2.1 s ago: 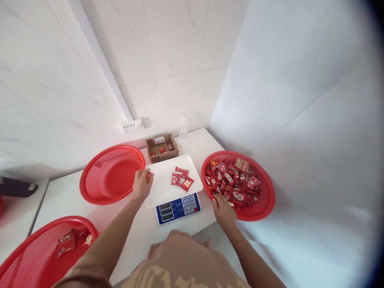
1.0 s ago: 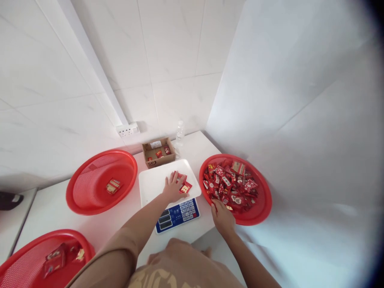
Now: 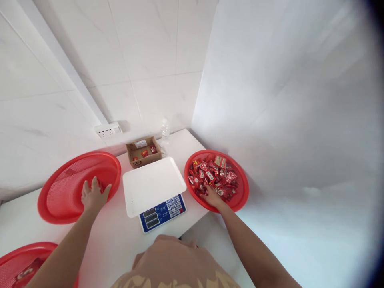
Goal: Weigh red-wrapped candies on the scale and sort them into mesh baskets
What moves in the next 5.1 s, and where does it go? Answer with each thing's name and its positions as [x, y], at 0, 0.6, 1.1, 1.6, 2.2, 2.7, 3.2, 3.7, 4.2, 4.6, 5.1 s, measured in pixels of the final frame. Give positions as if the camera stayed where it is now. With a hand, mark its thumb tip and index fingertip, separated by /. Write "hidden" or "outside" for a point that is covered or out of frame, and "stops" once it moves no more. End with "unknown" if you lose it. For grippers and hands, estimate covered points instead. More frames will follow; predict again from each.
bunch of red candy packets: [139, 184] [101, 192] stops
red white-patterned candy packet: hidden hidden [198, 185] [152, 201] [146, 192] stops
dark red candy packets: hidden hidden [207, 188] [172, 198] [166, 192] stops
orange-red wrapped candy: hidden hidden hidden hidden hidden hidden hidden [211, 189] [167, 225] [151, 207] [153, 202]
small red candy packet: hidden hidden hidden hidden hidden hidden hidden hidden hidden [177, 212] [200, 208]
left hand: [110, 182]/[95, 176] [151, 196]/[148, 185] [173, 197]/[172, 190] [157, 192]/[157, 191] [154, 202]/[152, 193] [158, 204]/[158, 192] [162, 201]/[160, 190] [162, 209]/[162, 200] [171, 211]/[168, 216] [155, 196]/[155, 199] [160, 202]/[158, 190]
right hand: [201, 194]/[203, 184] [206, 192]/[204, 184] [203, 191]/[203, 186] [166, 199]/[170, 196] [165, 195]/[168, 186] [197, 189]/[197, 180] [197, 195]/[200, 184] [205, 184]/[206, 185] [168, 223]/[168, 216] [171, 209]/[172, 203] [196, 199]/[197, 197]

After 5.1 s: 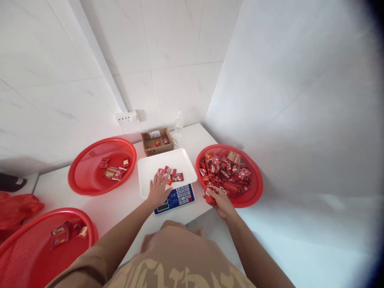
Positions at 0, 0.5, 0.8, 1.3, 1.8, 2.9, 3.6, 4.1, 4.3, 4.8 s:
small red candy packet: [211, 198] [216, 193] [205, 195] [173, 199] [167, 203] hidden hidden hidden hidden hidden
left hand: [171, 188]/[169, 177] [172, 188]/[171, 178] [183, 194]/[183, 189] [174, 189]/[175, 191] [172, 200]/[171, 200] [168, 191]/[168, 180] [179, 186]/[178, 171] [172, 185]/[175, 174] [163, 195]/[163, 183] [101, 205]/[90, 199]
right hand: [207, 188]/[208, 187] [213, 185]/[215, 183] [202, 192]/[201, 186] [188, 187]/[190, 186] [180, 182]/[179, 181] [210, 188]/[207, 185] stops

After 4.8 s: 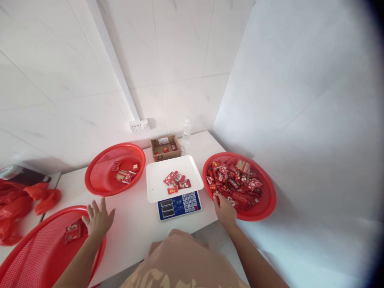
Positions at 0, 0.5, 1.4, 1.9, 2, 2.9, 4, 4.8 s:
small red candy packet: hidden hidden hidden hidden hidden [177, 184] [184, 206] [174, 185]
left hand: [112, 205]/[102, 198] [105, 215]/[98, 203] [178, 206]/[180, 192] [173, 186]/[174, 177] [172, 187]/[172, 178] [177, 188]/[177, 185] [182, 200]/[177, 205] [165, 181]/[163, 171]
right hand: [216, 197]/[213, 195] [216, 197]/[213, 195] [216, 197]/[213, 195] [216, 197]/[213, 195] [216, 197]/[213, 195] [217, 196]/[216, 193] [186, 211]/[186, 194] [214, 202]/[214, 195]

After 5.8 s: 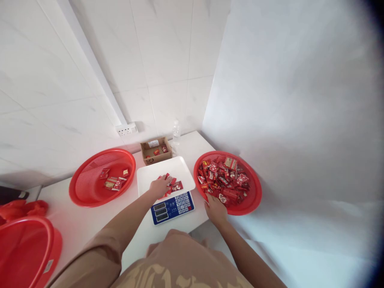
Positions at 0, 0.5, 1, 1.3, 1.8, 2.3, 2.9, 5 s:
small red wrapped candy: hidden hidden [177, 218] [182, 211] [180, 211] [182, 215] [181, 218] hidden
left hand: [170, 186]/[173, 178] [174, 194]/[178, 185] [178, 199]/[185, 211] [185, 209]/[187, 207] [185, 213]/[183, 215] [183, 212]/[179, 223] [182, 213]/[180, 224] unknown
right hand: [207, 202]/[205, 194] [207, 202]/[206, 194] [185, 214]/[182, 206] [182, 214]/[181, 217] [183, 210]/[186, 221] [183, 212]/[182, 229] [182, 213]/[182, 221] [208, 194]/[207, 195]

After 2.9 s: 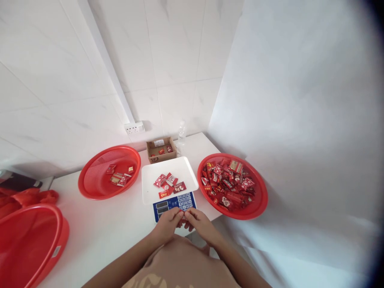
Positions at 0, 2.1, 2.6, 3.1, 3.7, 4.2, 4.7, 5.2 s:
red mesh basket: [110, 172] hidden [51, 223] stops
red mesh basket: [28, 246] [28, 246] [77, 183] [96, 182] [109, 180] stops
red white-patterned candy packet: [160, 181] [160, 181] [160, 181] [160, 181] [160, 181] [160, 181] [160, 181] [122, 178]
small red candy packet: [166, 187] [166, 187] [166, 187] [166, 187] [166, 187] [168, 186] [163, 179] [126, 178]
right hand: [184, 211]/[183, 219] [210, 196]/[209, 196] stops

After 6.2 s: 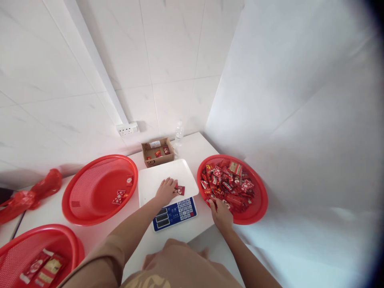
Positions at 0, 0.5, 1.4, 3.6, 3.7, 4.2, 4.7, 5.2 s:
dark red candy packets: [179, 190] [179, 190] [109, 181] stops
handful of red candies: hidden hidden hidden hidden hidden hidden [218, 195] [196, 199]
right hand: [211, 200]/[210, 201] [211, 200]/[210, 201] [211, 201]/[210, 201] [206, 196]/[215, 188] [207, 196]/[214, 190] [207, 196]/[214, 189] [213, 197]/[214, 193] [194, 209]/[192, 196]

